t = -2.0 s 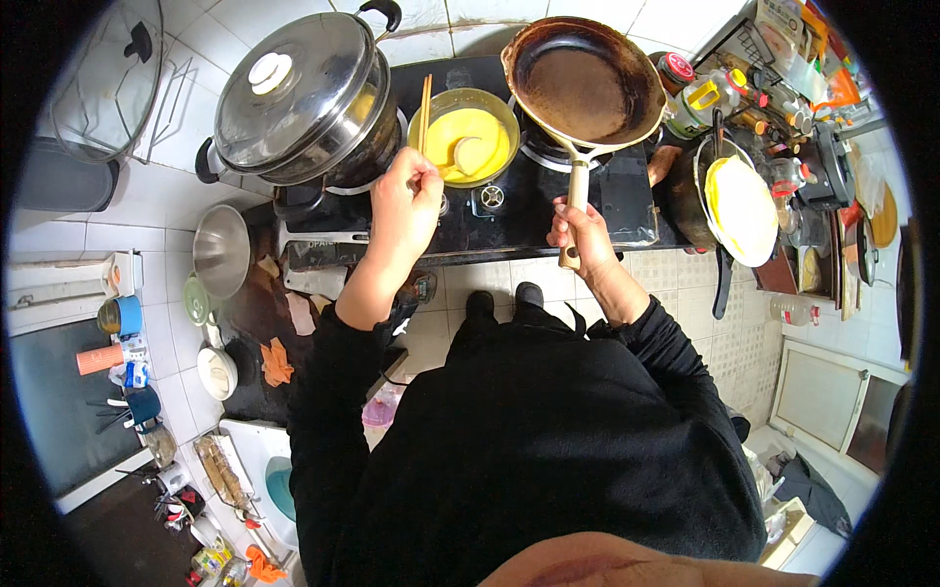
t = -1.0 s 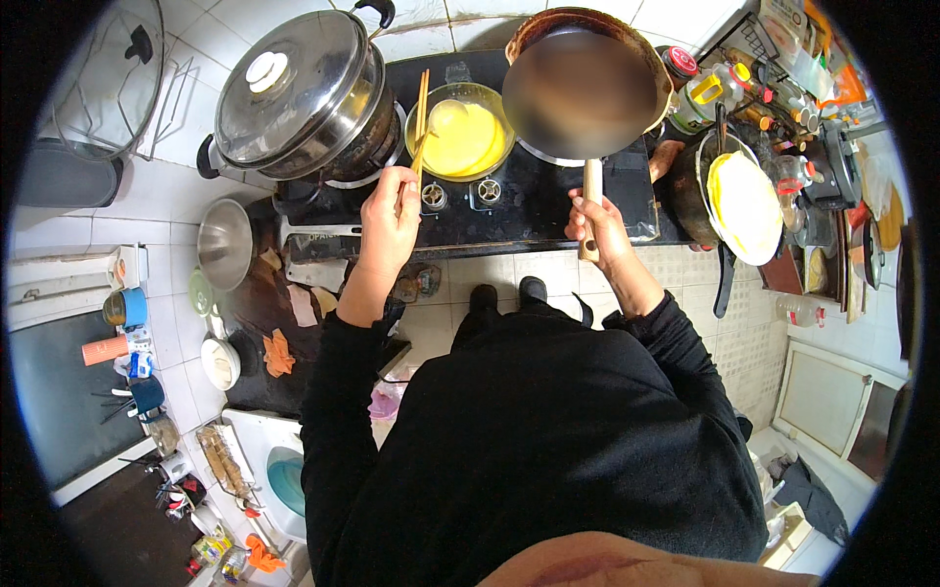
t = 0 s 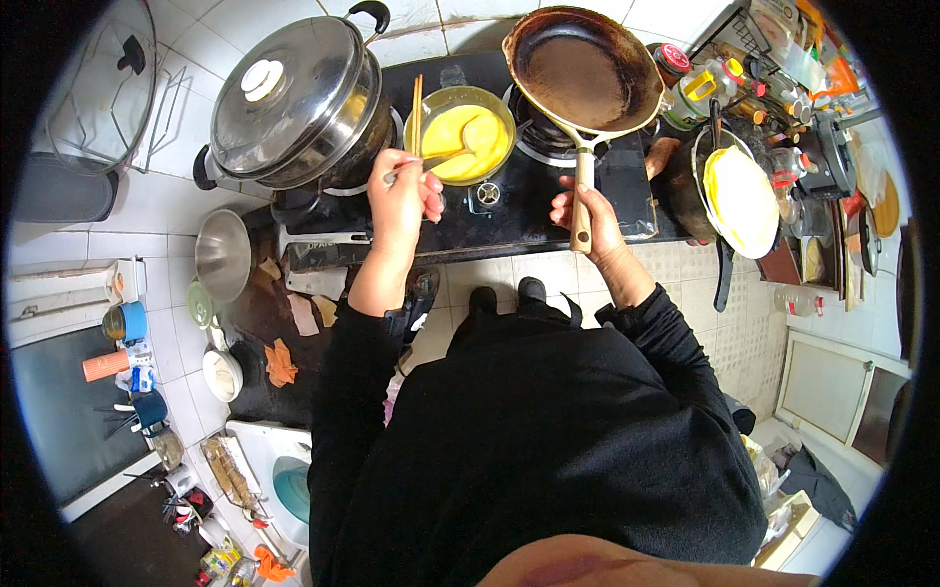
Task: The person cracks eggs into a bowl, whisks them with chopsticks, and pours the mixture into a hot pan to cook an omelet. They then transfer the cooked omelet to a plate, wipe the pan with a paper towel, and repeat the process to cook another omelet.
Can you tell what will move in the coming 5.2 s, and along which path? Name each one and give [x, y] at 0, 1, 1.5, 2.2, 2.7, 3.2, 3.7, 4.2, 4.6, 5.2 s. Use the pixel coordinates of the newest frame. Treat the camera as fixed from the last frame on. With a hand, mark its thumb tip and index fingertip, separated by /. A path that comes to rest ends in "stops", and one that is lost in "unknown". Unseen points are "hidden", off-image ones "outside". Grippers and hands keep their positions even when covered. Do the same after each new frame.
frying pan with wooden handle: [582, 76] [586, 95] [601, 99] [594, 91] [584, 102] [602, 121] [584, 118] [585, 98] [590, 102] [588, 105]
metal ladle: [474, 139] [528, 97] [595, 77] [575, 37] [576, 62] [581, 75] [609, 67] [630, 56] [612, 55] [601, 60]
left hand: [416, 159]/[419, 159] [377, 82]/[381, 91] [533, 83]/[539, 97] [475, 126]/[483, 129] [502, 173]/[506, 169] [491, 176]/[497, 175] [508, 172]/[513, 168] [512, 171]/[519, 165] [498, 169]/[505, 160] [492, 167]/[498, 162]
right hand: [582, 184]/[562, 181] [586, 223]/[577, 212] [611, 237]/[599, 224] [617, 245]/[605, 226] [617, 247]/[606, 234] [656, 243]/[635, 237] [641, 255]/[616, 248] [617, 267]/[605, 249] [615, 269]/[607, 250] [623, 272]/[611, 251]

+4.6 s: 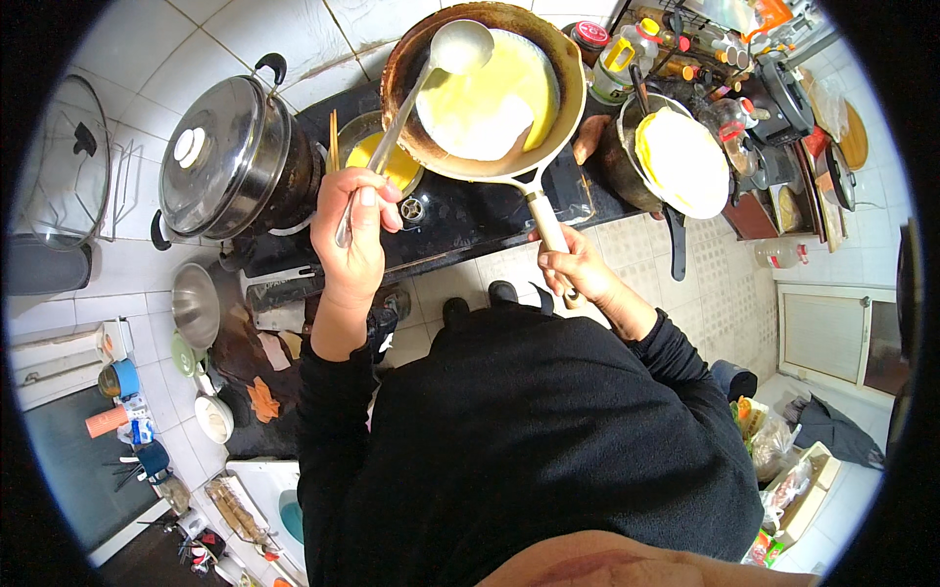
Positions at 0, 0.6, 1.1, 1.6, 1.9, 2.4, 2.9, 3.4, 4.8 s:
frying pan with wooden handle: [486, 98] [482, 103] [473, 104] [479, 106] [481, 115] [480, 121] [479, 129] stops
metal ladle: [458, 50] [450, 58] [455, 50] [448, 53] [449, 56] [442, 54] [453, 38] [482, 41] [453, 37]
left hand: [368, 190]/[378, 180] [364, 189]/[375, 183] [361, 189]/[371, 178] [363, 185]/[376, 180] [365, 185]/[377, 179] [362, 178]/[374, 172] [398, 162]/[404, 158] [434, 170]/[436, 162] [397, 159]/[404, 154]
right hand: [542, 259]/[533, 241] [548, 260]/[535, 241] [545, 257]/[527, 241] [543, 257]/[534, 240] [552, 254]/[538, 241] [564, 250]/[547, 243] [576, 276]/[556, 262] [580, 281]/[559, 267] [582, 272]/[559, 260]

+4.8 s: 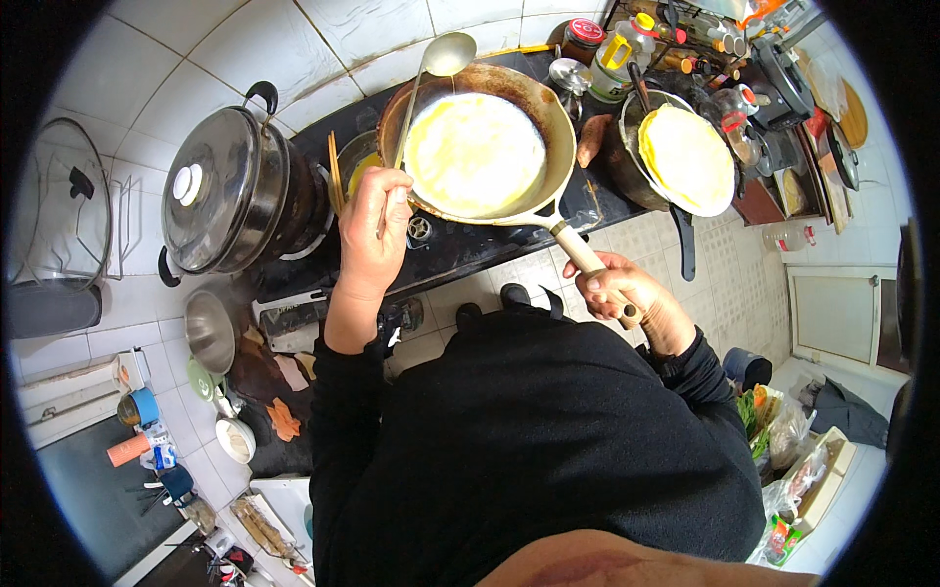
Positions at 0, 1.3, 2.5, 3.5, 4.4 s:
frying pan with wooden handle: [480, 147] [473, 124] [467, 102] stops
metal ladle: [446, 56] [474, 65] [370, 181] [365, 185] [377, 194]
left hand: [400, 188]/[407, 182] [409, 207]/[416, 201] [347, 267]/[353, 262] [328, 277]/[336, 273] [341, 261]/[348, 261]
right hand: [593, 285]/[570, 274] [563, 269]/[547, 253] [525, 223]/[511, 213] [527, 215]/[510, 209] [528, 217]/[508, 206]

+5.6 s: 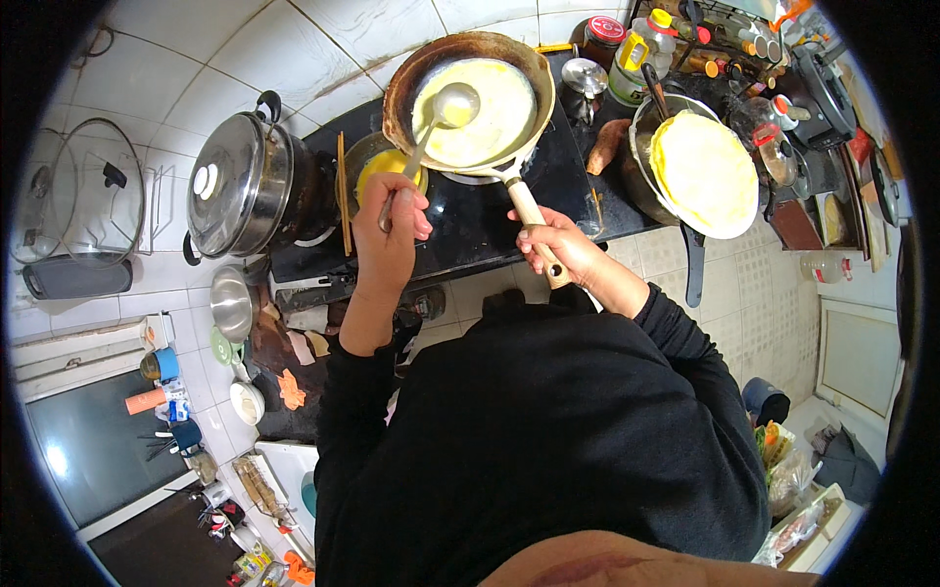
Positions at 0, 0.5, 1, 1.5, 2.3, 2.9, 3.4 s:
frying pan with wooden handle: [472, 109] [469, 112] [462, 111] [455, 113] [467, 88] [452, 101] [464, 104]
metal ladle: [452, 107] [450, 117] [348, 135] [347, 191] [365, 190] stops
left hand: [405, 190]/[413, 188] [412, 219]/[423, 215] [294, 246]/[302, 235] [331, 262]/[337, 257] [344, 254]/[350, 253] [346, 257]/[348, 256] [352, 270]/[354, 265]

